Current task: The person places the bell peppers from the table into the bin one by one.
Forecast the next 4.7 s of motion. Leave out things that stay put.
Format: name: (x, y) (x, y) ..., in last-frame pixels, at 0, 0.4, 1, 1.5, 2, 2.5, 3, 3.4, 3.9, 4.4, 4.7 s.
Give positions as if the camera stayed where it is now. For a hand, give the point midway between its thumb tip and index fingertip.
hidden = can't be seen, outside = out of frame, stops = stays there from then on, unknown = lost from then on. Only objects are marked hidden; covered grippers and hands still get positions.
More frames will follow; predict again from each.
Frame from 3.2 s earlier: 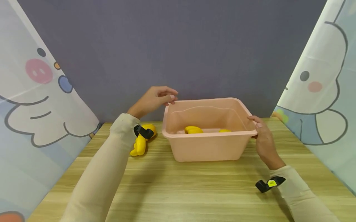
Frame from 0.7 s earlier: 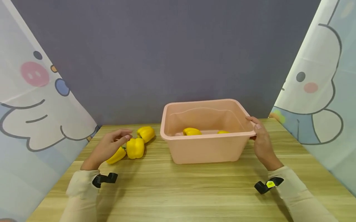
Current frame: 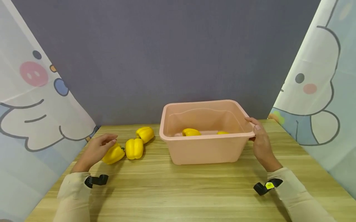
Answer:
yellow bell pepper: (113, 154) (113, 154) (114, 153) (114, 152) (113, 151) (114, 150) (114, 149) (114, 149) (115, 146) (115, 144) (115, 143)
left hand: (112, 139) (106, 141) (109, 144) (110, 147) (111, 148) (112, 147) (111, 146) (110, 145) (110, 142) (109, 139) (109, 138)

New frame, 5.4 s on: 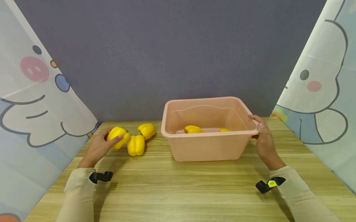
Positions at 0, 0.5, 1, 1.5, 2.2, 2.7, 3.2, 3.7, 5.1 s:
yellow bell pepper: (118, 138) (122, 136) (125, 135) (127, 133) (132, 132) (134, 131) (138, 130) (142, 130) (162, 114)
left hand: (113, 132) (116, 130) (121, 129) (123, 128) (129, 127) (130, 125) (134, 125) (139, 124) (163, 107)

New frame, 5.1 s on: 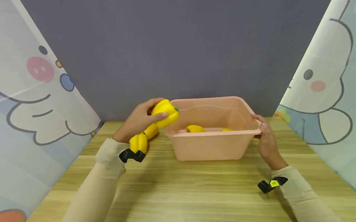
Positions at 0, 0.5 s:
left hand: (166, 107) (173, 103)

